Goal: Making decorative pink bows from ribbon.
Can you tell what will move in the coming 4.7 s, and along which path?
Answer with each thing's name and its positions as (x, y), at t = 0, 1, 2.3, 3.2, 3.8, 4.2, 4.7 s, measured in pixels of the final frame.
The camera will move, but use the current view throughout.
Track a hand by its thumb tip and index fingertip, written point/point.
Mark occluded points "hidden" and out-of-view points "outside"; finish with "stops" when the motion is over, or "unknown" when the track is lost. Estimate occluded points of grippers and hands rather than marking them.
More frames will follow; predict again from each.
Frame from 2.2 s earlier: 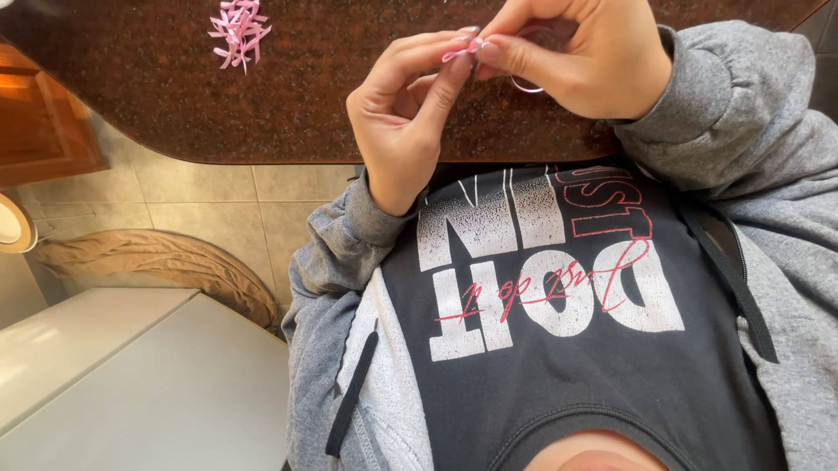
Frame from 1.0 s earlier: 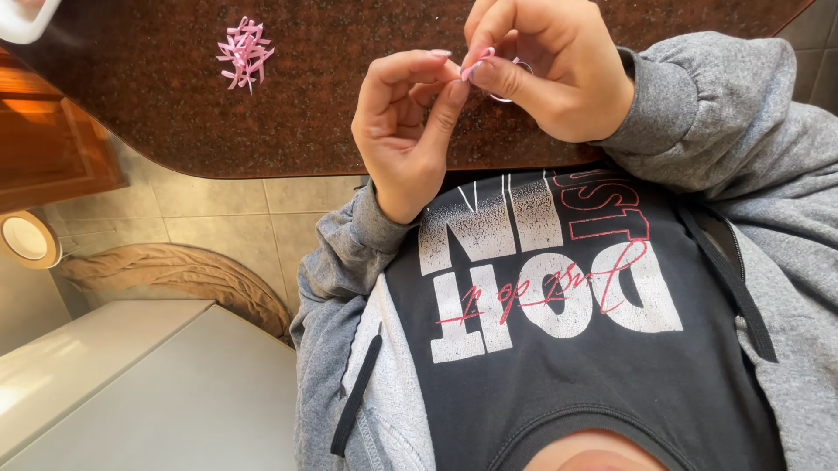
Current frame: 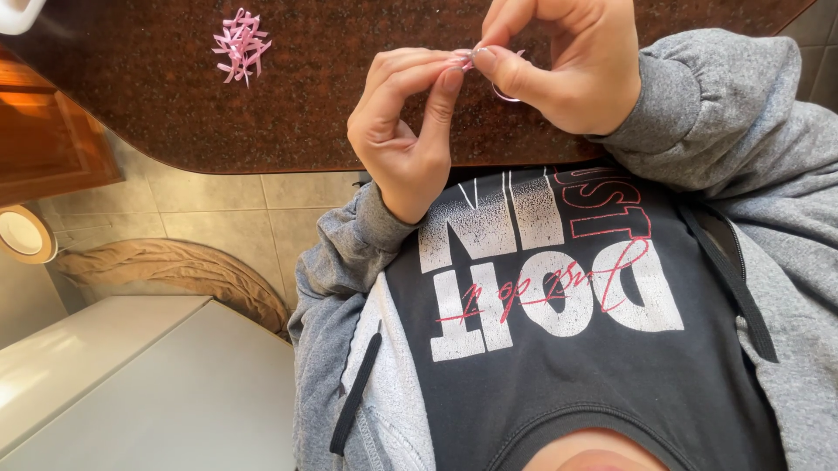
long pink satin ribbon: (490, 68) (483, 59) (486, 64) (475, 54) (480, 59) (496, 69) (488, 66)
left hand: (452, 68)/(461, 68) (432, 69)/(438, 70) (452, 78)/(454, 78) (455, 63)/(462, 51) (447, 68)/(453, 60) (463, 70)/(451, 35) (444, 71)/(454, 77)
right hand: (474, 53)/(491, 56) (465, 63)/(456, 56) (477, 46)/(484, 45) (469, 59)/(468, 57) (470, 60)/(477, 53) (475, 41)/(486, 41) (479, 45)/(487, 51)

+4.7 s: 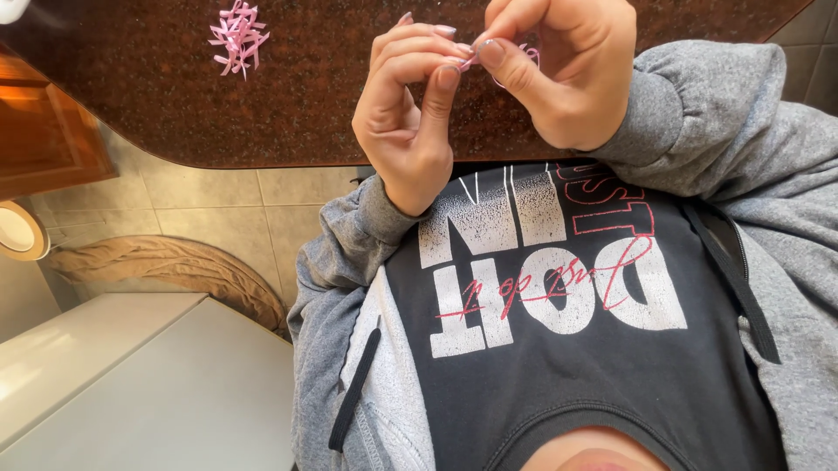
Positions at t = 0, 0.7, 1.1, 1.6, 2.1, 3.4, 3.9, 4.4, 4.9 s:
long pink satin ribbon: (492, 63) (513, 61) (484, 93) (499, 73) (500, 49) outside outside stops
small pink ribbon bow: hidden hidden hidden hidden hidden (455, 64) (468, 67) (477, 76) (476, 71)
black wick trimmer scissors: hidden hidden hidden hidden hidden outside (599, 115) (578, 121) (576, 117)
left hand: (448, 68)/(458, 74) (461, 96)/(468, 60) (490, 112)/(477, 73) (476, 87)/(476, 78) (486, 91)/(459, 64) (450, 72)/(424, 57) (461, 72)/(433, 56) (468, 84)/(449, 59) (476, 84)/(458, 74)
right hand: (483, 42)/(490, 48) (485, 92)/(492, 84) (488, 101)/(505, 91) (473, 100)/(495, 94) (497, 79)/(504, 80) outside (676, 173)/(613, 149) (637, 174)/(614, 145) (644, 172)/(611, 143)

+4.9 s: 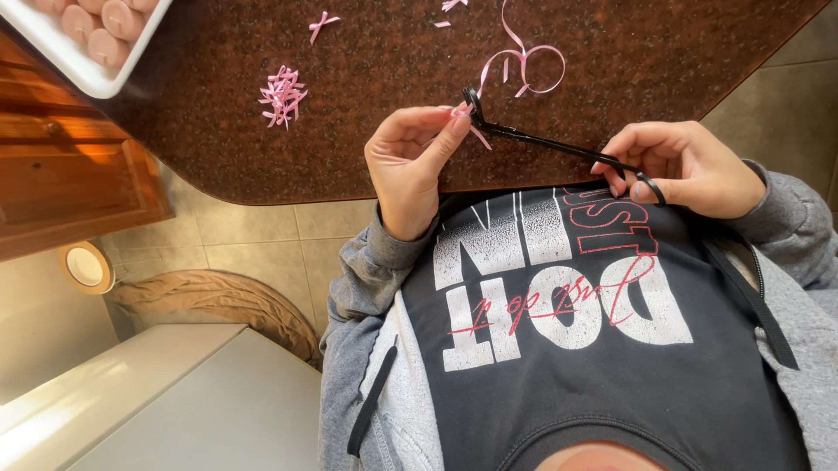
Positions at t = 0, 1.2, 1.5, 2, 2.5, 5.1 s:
long pink satin ribbon: (521, 52) (510, 70) stops
small pink ribbon bow: (465, 115) (444, 119) (413, 110) (426, 119) (429, 120) (326, 45)
black wick trimmer scissors: (566, 148) (574, 155) (559, 179) (542, 164) (544, 163) (716, 24)
left hand: (466, 125)/(450, 118) (442, 126)/(419, 109) (409, 119)/(377, 121) (423, 130)/(393, 126) (426, 129)/(397, 125) unknown
right hand: (631, 194)/(602, 169) (648, 198)/(612, 173) (643, 230)/(603, 172) (620, 215)/(588, 169) (622, 210)/(592, 169) (700, 12)/(719, 9)

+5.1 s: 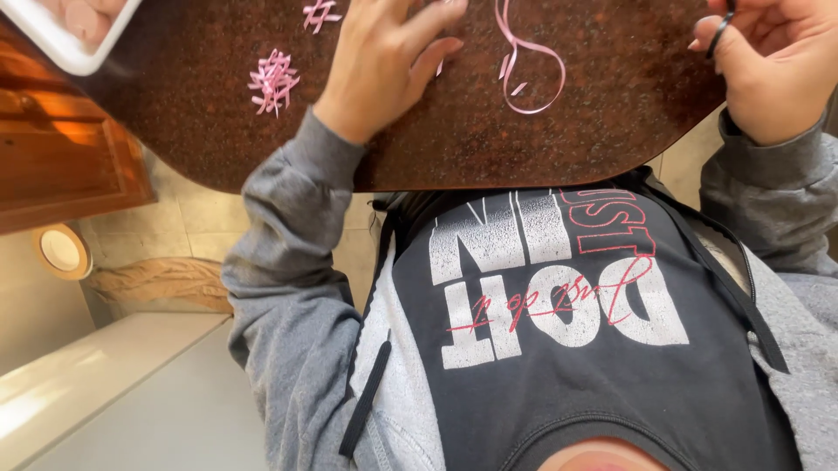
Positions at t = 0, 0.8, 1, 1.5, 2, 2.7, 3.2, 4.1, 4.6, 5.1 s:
long pink satin ribbon: (526, 50) (523, 59) (523, 56) (560, 48) (550, 31) (535, 52) (522, 88) (510, 132) (549, 157) (556, 110)
right hand: (702, 16)/(722, 14) (546, 69)/(571, 40) (518, 65)/(535, 53) (561, 29)/(573, 27) outside/(617, 27) (537, 96)/(519, 92) (526, 108)/(529, 122) (515, 119)/(514, 137) (620, 146)/(620, 163) (653, 60)/(657, 34)

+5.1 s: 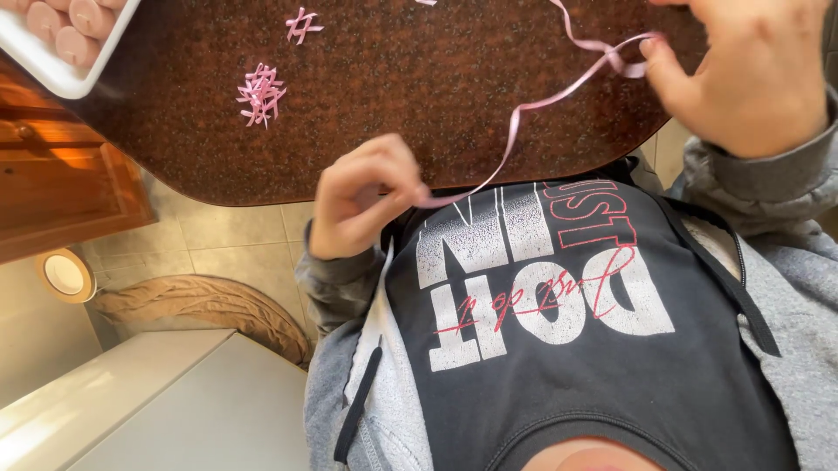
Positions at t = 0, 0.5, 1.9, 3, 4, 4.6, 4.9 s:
long pink satin ribbon: (543, 102) (542, 104) (544, 102) (486, 120) (497, 78) (482, 91) (482, 92)
left hand: (410, 190)/(418, 200) (476, 115)/(482, 114) (454, 47)/(462, 26) (437, 300)/(440, 286) (476, 105)/(494, 116) (502, 141)/(499, 146) (495, 148)/(498, 146)
right hand: (646, 40)/(649, 12) (491, 123)/(497, 112) unknown

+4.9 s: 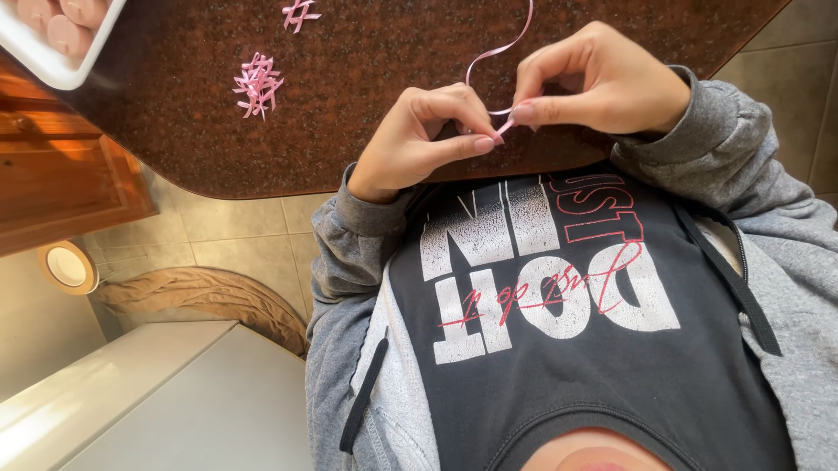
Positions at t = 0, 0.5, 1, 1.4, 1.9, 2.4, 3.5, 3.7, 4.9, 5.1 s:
long pink satin ribbon: (482, 89) (486, 93) (482, 97) (479, 84) (482, 100) (489, 105) (488, 112) (492, 110) (496, 101) (494, 97)
left hand: (494, 147)/(497, 145) (485, 126)/(494, 105) (481, 117)/(487, 104) (464, 94)/(482, 86) (478, 113)/(488, 89) (486, 114)/(488, 96) (471, 128)/(468, 128) (480, 123)/(480, 122) (497, 116)/(472, 98) (489, 120)/(484, 108)
right hand: (514, 120)/(523, 125) (495, 116)/(500, 123) (493, 111)/(498, 120) (494, 102)/(491, 106) (491, 103)/(498, 117) (487, 107)/(490, 122) (506, 122)/(499, 118) (495, 121)/(481, 101) (496, 83)/(498, 85) (501, 77)/(503, 83)

